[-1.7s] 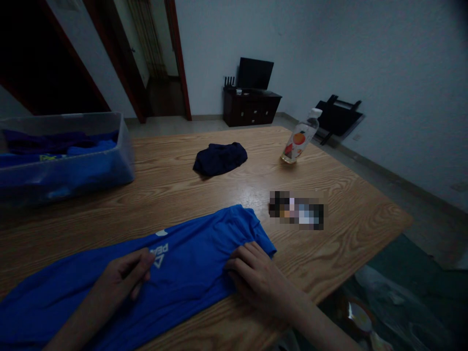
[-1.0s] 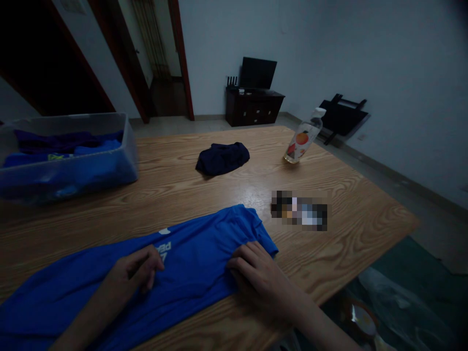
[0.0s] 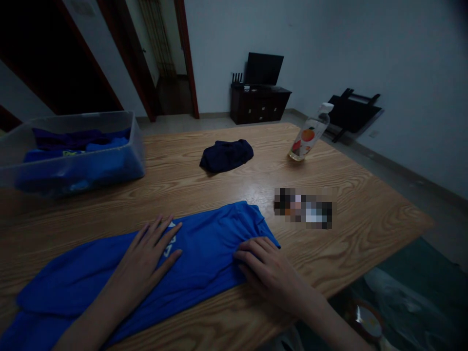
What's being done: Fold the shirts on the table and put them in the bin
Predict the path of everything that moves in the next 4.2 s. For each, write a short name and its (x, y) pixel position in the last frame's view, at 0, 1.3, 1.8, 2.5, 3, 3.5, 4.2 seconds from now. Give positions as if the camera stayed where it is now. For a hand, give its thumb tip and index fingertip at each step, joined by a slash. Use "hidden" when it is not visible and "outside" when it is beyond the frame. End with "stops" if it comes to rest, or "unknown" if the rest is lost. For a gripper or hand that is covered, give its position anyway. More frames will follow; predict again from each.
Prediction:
left hand: (180, 253)/(183, 225) (213, 246)/(222, 237) (211, 241)/(209, 223) (172, 211)/(187, 213) (172, 215)/(174, 224) (187, 221)/(188, 231) (243, 277)/(246, 259)
right hand: (242, 266)/(234, 258) (226, 240)/(227, 238) (233, 230)/(224, 215) (235, 233)/(223, 231) (235, 233)/(224, 232) (234, 232)/(225, 231) (240, 215)/(240, 200)

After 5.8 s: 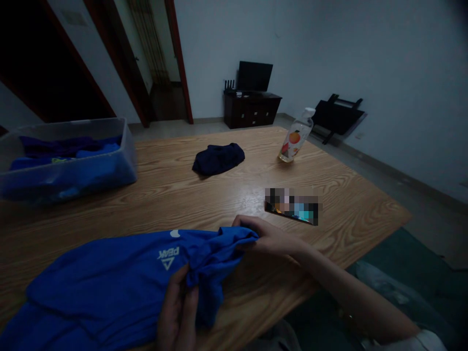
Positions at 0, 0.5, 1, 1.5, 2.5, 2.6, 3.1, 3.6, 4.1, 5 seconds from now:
bright blue T-shirt with white print: (135, 285) (138, 290) (164, 286) (149, 285) (177, 266) (186, 264) (188, 256) stops
left hand: (189, 275)/(194, 261) (225, 277)/(191, 261) (166, 292)/(127, 287) (66, 296)/(31, 296) (191, 231)/(198, 212) (204, 228)/(211, 209) (191, 237)/(199, 225) (189, 240)/(198, 223) (188, 240)/(198, 224) (186, 237)/(192, 222)
right hand: (235, 249)/(235, 239) (230, 263)/(227, 252) (186, 264)/(182, 260) (80, 244)/(77, 238) (201, 328)/(208, 309) (215, 322)/(216, 306) (209, 309)/(208, 294) (205, 318)/(207, 294) (199, 302)/(216, 289) (199, 305)/(216, 291)

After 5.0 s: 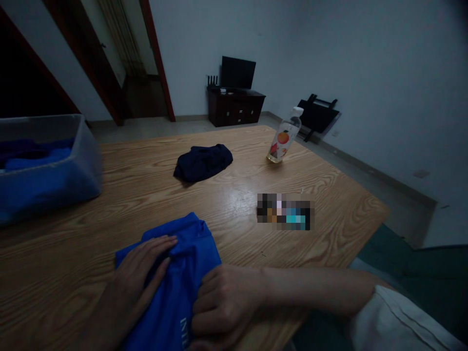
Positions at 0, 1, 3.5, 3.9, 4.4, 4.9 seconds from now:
bright blue T-shirt with white print: (172, 281) (178, 299) (39, 170) (42, 157) stops
dark navy shirt: (203, 162) (203, 162) (203, 162) (203, 162) (198, 166) (189, 197)
left hand: (167, 264)/(174, 243) (161, 256)/(174, 243) (88, 151)/(77, 144) (171, 155)/(170, 146) (185, 165)/(186, 160) unknown
right hand: outside/(207, 330) outside/(213, 327) (219, 248)/(201, 244) (216, 267)/(209, 278) (216, 269)/(218, 281) (214, 262)/(213, 279)

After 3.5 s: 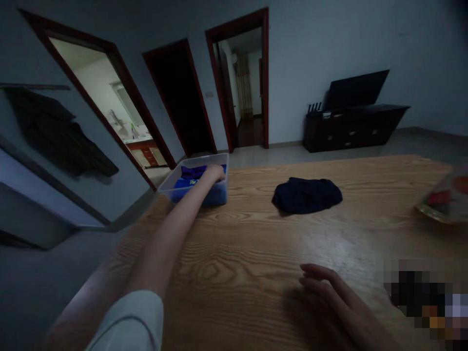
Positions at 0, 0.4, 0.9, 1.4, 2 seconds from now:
dark navy shirt: (306, 196) (306, 196) (298, 199) (287, 228) (268, 280)
left hand: (229, 176)/(225, 171) (278, 187)/(276, 178) (286, 196)/(286, 191) unknown
right hand: (320, 303)/(299, 285) (315, 326)/(306, 332) (317, 328)/(318, 346) (315, 318)/(313, 338) (310, 298)/(295, 286)

